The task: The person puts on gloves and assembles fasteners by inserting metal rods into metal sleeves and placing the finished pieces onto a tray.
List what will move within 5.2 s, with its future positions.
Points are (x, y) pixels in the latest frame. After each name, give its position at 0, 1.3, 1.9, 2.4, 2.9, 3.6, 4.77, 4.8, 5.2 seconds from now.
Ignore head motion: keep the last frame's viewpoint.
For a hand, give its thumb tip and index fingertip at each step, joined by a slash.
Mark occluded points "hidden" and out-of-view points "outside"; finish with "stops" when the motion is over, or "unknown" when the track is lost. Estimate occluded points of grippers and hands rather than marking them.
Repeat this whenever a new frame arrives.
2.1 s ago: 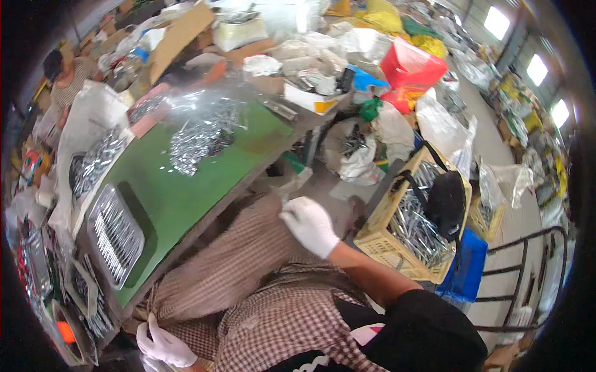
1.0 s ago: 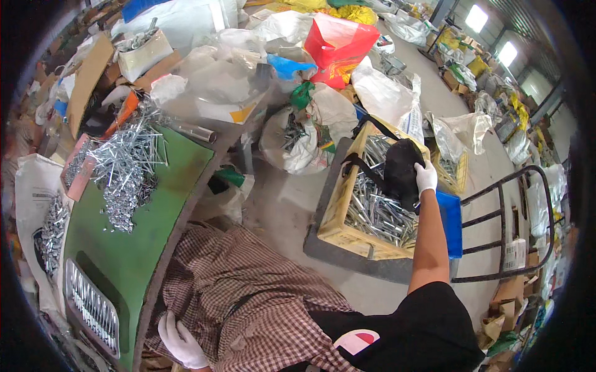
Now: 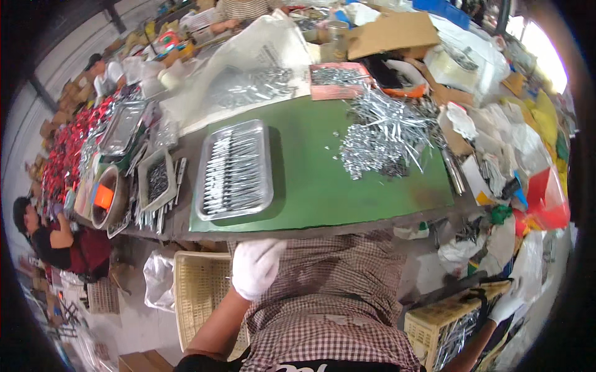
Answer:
handful of metal sleeves: hidden (261, 84) (252, 87) (271, 95) (294, 131) (296, 158) stops
metal sleeve: hidden hidden hidden hidden hidden (336, 190) (354, 212) stops
thin metal rod: hidden (395, 176) (397, 187) (397, 175) (396, 162) hidden (368, 210) stops
left hand: (276, 255)/(284, 245) (258, 96)/(253, 90) (271, 86)/(258, 87) (284, 99)/(283, 98) (311, 138)/(310, 135) (340, 204)/(336, 190) (349, 218)/(348, 211) stops
right hand: (515, 285)/(522, 278) (408, 187)/(409, 185) (409, 210)/(406, 200) (412, 191)/(412, 182) (411, 174)/(409, 164) (398, 211)/(400, 204) (380, 211)/(376, 205) (379, 210)/(376, 205) (379, 193)/(380, 189)

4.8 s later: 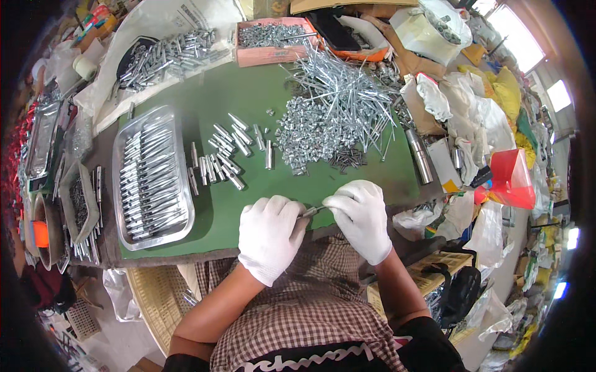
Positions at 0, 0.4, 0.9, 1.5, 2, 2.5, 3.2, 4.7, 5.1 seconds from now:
steel cylinder tapping tool: (419, 156) (419, 156) (419, 156) (419, 156) (350, 209) (373, 196) (428, 166) stops
thin metal rod: (323, 207) (325, 207) (320, 207) (332, 198) (324, 202) (334, 193) hidden hidden hidden
metal sleeve: hidden hidden hidden hidden hidden hidden hidden (301, 199) (307, 210)
left hand: (300, 221)/(300, 214) (301, 222)/(299, 216) (302, 221)/(300, 213) (298, 221)/(297, 216) (299, 217)/(297, 214) (305, 214)/(304, 206) (177, 176)/(175, 172) (291, 208)/(291, 200) (297, 217)/(299, 212)
right hand: (337, 207)/(333, 203) (336, 185)/(338, 181) (323, 206)/(322, 200) (393, 181)/(400, 154) (351, 227)/(355, 194) (363, 212)/(381, 177) (385, 144)/(390, 141) (348, 204)/(345, 200) (349, 203)/(345, 199)

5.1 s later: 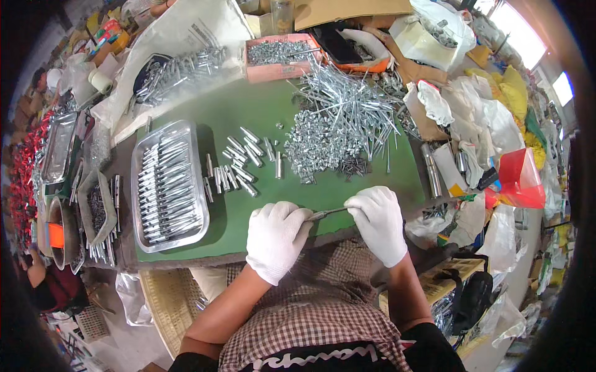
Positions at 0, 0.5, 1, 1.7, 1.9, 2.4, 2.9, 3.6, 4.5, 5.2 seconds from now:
steel cylinder tapping tool: (431, 170) (431, 170) (431, 170) (431, 170) (431, 170) (338, 220) (423, 169) (428, 166) stops
metal sleeve: (315, 217) (316, 216) (317, 215) (314, 216) (317, 215) (315, 214) (322, 215) (145, 158) hidden hidden
thin metal rod: (336, 210) (327, 213) (329, 210) (323, 214) (343, 206) (344, 204) (346, 207) (164, 150) hidden hidden
metal sleeve: (148, 124) (148, 124) (148, 124) (148, 124) (148, 124) (148, 124) (148, 124) (148, 124) hidden (308, 215)
left hand: (305, 224)/(307, 219) (306, 222)/(309, 216) (307, 223)/(310, 214) (309, 224)/(310, 217) (308, 221)/(309, 215) (308, 223)/(309, 213) (319, 221)/(321, 209) (149, 165)/(148, 160) (164, 115)/(157, 113) (301, 221)/(300, 215)
right hand: (355, 210)/(351, 206) (323, 192)/(324, 188) (339, 204)/(335, 198) (332, 223)/(324, 208) (428, 179)/(438, 156) (341, 247)/(339, 210) (420, 183)/(433, 158) (375, 144)/(377, 138) (351, 194)/(349, 185) (342, 213)/(338, 208)

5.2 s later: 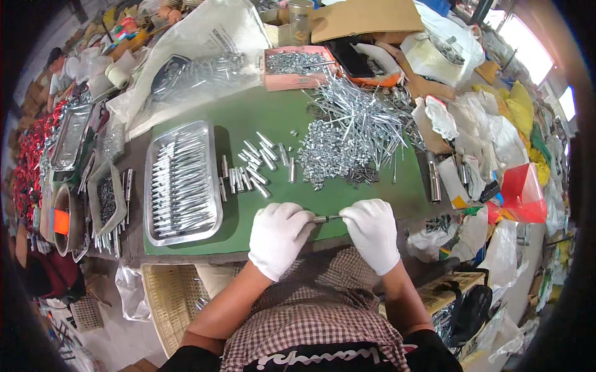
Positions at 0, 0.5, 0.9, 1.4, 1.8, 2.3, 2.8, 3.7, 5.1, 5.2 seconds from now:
thin metal rod: (335, 218) (334, 218) (333, 219) (339, 214) (331, 217) (333, 215) (335, 214) (343, 212) (345, 207) (345, 207)
left hand: (310, 226)/(310, 219) (310, 229)/(312, 222) (310, 229)/(313, 221) (309, 228)/(312, 222) (310, 228)/(312, 221) (309, 229)/(310, 222) (304, 231)/(307, 223) (307, 228)/(310, 222) (321, 219)/(317, 213) (325, 221)/(317, 216)
right hand: (350, 220)/(346, 215) (343, 220)/(340, 216) (343, 219)/(340, 216) (353, 187)/(354, 186) (333, 219)/(327, 213) (323, 221)/(322, 212) (346, 193)/(342, 187) (427, 130)/(421, 131) (381, 124)/(382, 120) (381, 125)/(383, 122)

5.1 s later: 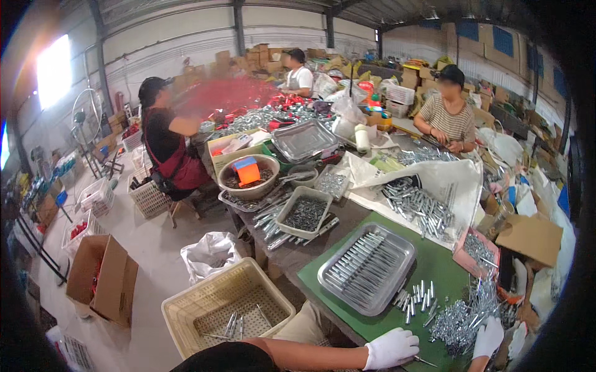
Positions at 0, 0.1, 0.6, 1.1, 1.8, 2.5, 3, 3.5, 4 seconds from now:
metal sleeve: (415, 357) (417, 357) (416, 357) (416, 357) (419, 351) (421, 346) hidden hidden hidden
thin metal rod: (427, 363) (429, 363) (427, 364) (425, 365) (427, 357) (429, 350) (427, 356) outside (415, 362)
left hand: (409, 359)/(410, 355) (410, 362)/(410, 355) (407, 361)/(409, 357) (405, 361)/(417, 352) (416, 348)/(422, 343) (416, 347)/(422, 343) (416, 350)/(416, 346) (399, 367)/(403, 363) (401, 356)/(404, 350)
right hand: (485, 329)/(488, 327) (485, 330)/(488, 328) (467, 349)/(471, 344) (422, 370)/(433, 359) (421, 359)/(430, 349) (431, 359)/(433, 356) (437, 364)/(440, 360) outside/(465, 365) unknown

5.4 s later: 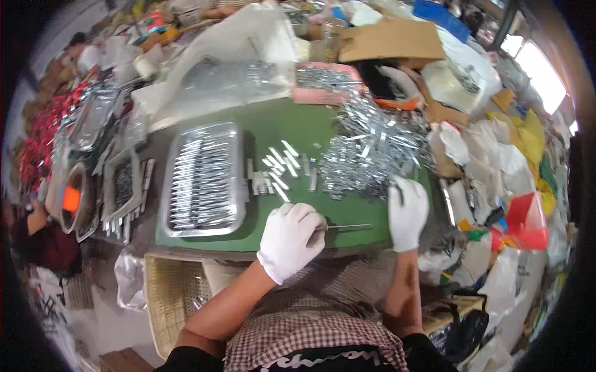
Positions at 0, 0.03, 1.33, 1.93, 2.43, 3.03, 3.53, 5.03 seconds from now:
thin metal rod: (349, 226) (343, 220) (220, 138) hidden hidden hidden hidden hidden
left hand: (313, 231)/(315, 226) (307, 229)/(309, 223) (204, 144)/(203, 141) (300, 246)/(284, 245) (259, 174)/(261, 153) (214, 179)/(215, 161) (255, 230)/(246, 221) (261, 225)/(256, 210)
right hand: (395, 190)/(399, 179) (395, 189)/(399, 179) (395, 184)/(396, 177) (396, 182)/(394, 178) (398, 191)/(396, 187) (355, 201)/(356, 194) (251, 191)/(250, 149) (279, 207)/(268, 189)

